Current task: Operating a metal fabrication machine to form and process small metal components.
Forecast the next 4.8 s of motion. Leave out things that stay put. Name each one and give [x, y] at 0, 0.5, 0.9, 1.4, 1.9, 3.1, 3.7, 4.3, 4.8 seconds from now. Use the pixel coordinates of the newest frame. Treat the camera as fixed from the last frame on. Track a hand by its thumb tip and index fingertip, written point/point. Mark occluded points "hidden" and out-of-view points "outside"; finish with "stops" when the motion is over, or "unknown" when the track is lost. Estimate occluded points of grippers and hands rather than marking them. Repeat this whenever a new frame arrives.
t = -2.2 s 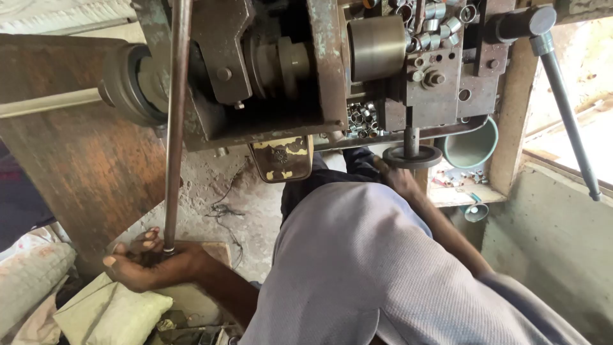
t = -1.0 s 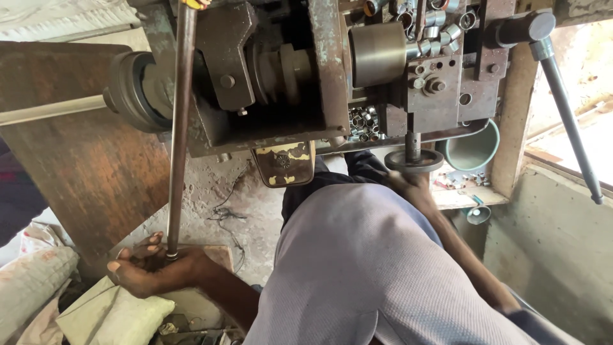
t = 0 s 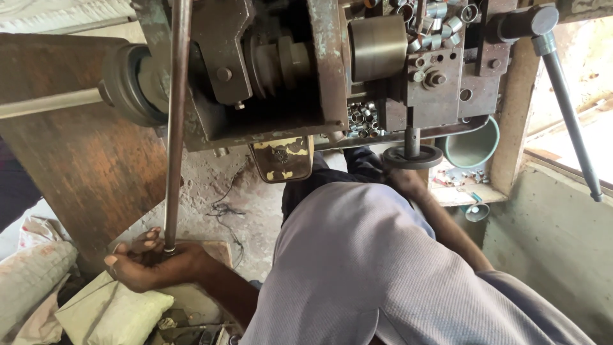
left hand: [139, 241]/[115, 255] [161, 243]/[128, 269] [107, 269]/[125, 244] [137, 250]/[114, 257] [112, 262]/[119, 244] [140, 237]/[111, 256] [135, 255]/[118, 250] [149, 233]/[115, 258] [155, 236]/[122, 262]
right hand: [390, 167]/[385, 164] [397, 165]/[388, 159] [417, 177]/[404, 181] [453, 153]/[426, 153] [460, 148]/[425, 160] [429, 167]/[421, 168] [463, 146]/[431, 156] [398, 161]/[399, 160] [385, 169]/[390, 176]

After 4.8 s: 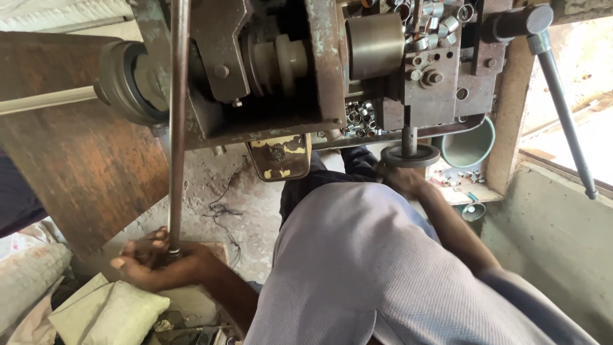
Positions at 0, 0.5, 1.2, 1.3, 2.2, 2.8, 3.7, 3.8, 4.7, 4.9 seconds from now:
left hand: [153, 237]/[120, 263] [133, 245]/[108, 259] [144, 237]/[112, 259] [150, 235]/[113, 258] [136, 258]/[115, 256] [132, 255]/[111, 253] [127, 271]/[122, 250] [112, 269]/[126, 244] [141, 239]/[109, 261] [152, 242]/[120, 262]
right hand: [383, 170]/[388, 177] [415, 173]/[412, 168] [462, 148]/[427, 156] [462, 147]/[428, 159] [397, 178]/[392, 182] [420, 176]/[413, 180] [461, 148]/[427, 158] [462, 149]/[427, 158] [429, 165]/[420, 157] [382, 168]/[382, 168]

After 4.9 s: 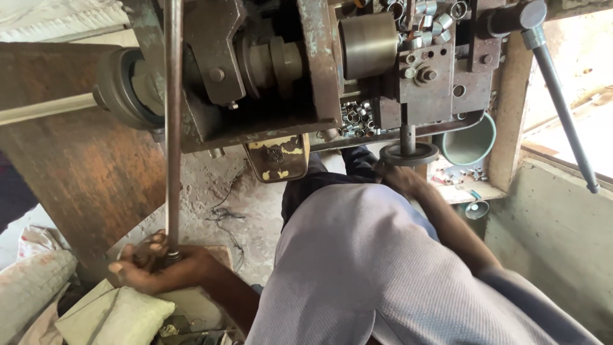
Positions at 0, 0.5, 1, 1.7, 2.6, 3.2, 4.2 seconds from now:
left hand: [152, 245]/[121, 266] [139, 245]/[110, 268] [141, 252]/[116, 264] [142, 250]/[117, 265] [141, 248]/[114, 266] [143, 249]/[117, 265] [137, 252]/[117, 253]
right hand: [383, 167]/[383, 167] [409, 173]/[405, 172] [453, 150]/[424, 152] [422, 161]/[411, 177] [386, 169]/[382, 166] [428, 157]/[407, 170] [411, 156]/[405, 161]

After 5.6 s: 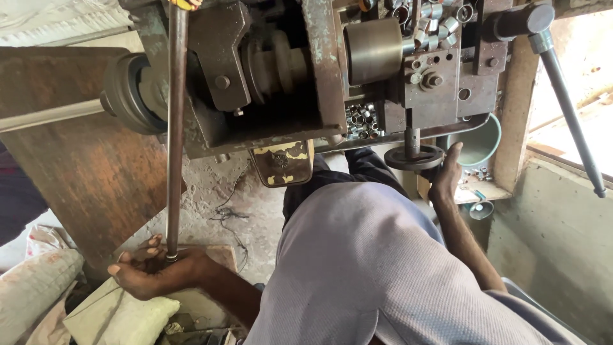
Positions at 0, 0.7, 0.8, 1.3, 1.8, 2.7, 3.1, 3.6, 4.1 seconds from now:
left hand: [139, 262]/[119, 260] [141, 243]/[113, 263] [144, 242]/[116, 261] [149, 243]/[125, 267] [134, 247]/[106, 265] [140, 253]/[113, 263] [147, 240]/[115, 264] [149, 243]/[112, 270] [140, 251]/[116, 264]
right hand: [462, 147]/[431, 149] [380, 159]/[385, 166] [412, 156]/[407, 157] [399, 159]/[392, 153] [393, 165]/[391, 158] [450, 148]/[417, 161] [431, 164]/[421, 175] [390, 164]/[391, 163] [388, 169]/[388, 164]

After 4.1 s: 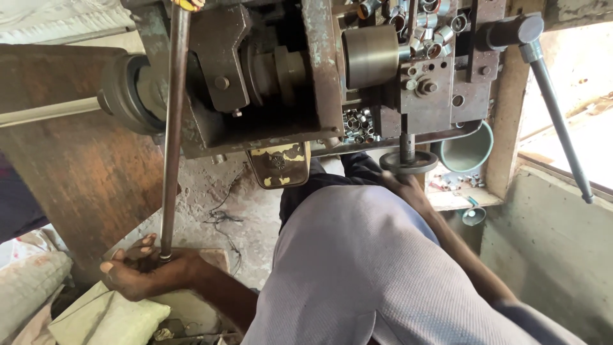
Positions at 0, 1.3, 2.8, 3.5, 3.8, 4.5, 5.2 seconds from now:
left hand: [136, 250]/[111, 262] [141, 240]/[112, 264] [142, 246]/[111, 267] [143, 243]/[112, 264] [160, 244]/[133, 264] [132, 258]/[115, 259] [138, 260]/[115, 261]
right hand: [386, 172]/[385, 167] [427, 171]/[422, 158] [459, 152]/[424, 164] [426, 164]/[418, 157] [389, 170]/[386, 167] [392, 173]/[396, 164] [463, 153]/[430, 164]

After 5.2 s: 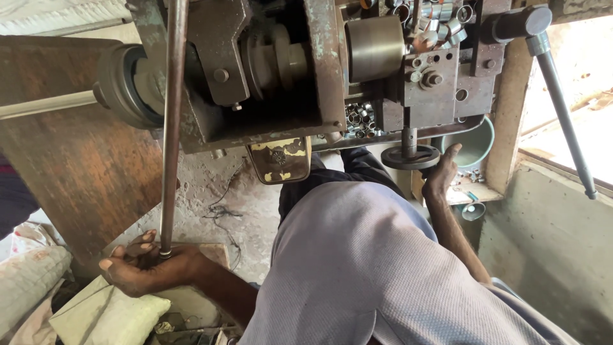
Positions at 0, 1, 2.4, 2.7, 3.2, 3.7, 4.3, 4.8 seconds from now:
left hand: [130, 256]/[106, 258] [145, 243]/[118, 264] [131, 250]/[107, 261] [128, 254]/[107, 254] [152, 244]/[123, 263] [108, 277]/[117, 248] [133, 249]/[105, 267] [142, 244]/[112, 264]
right hand: [461, 148]/[427, 159] [400, 160]/[391, 153] [456, 145]/[421, 150] [380, 165]/[378, 156] [388, 162]/[385, 162] [420, 171]/[409, 166] [454, 150]/[423, 156] [452, 151]/[419, 161]

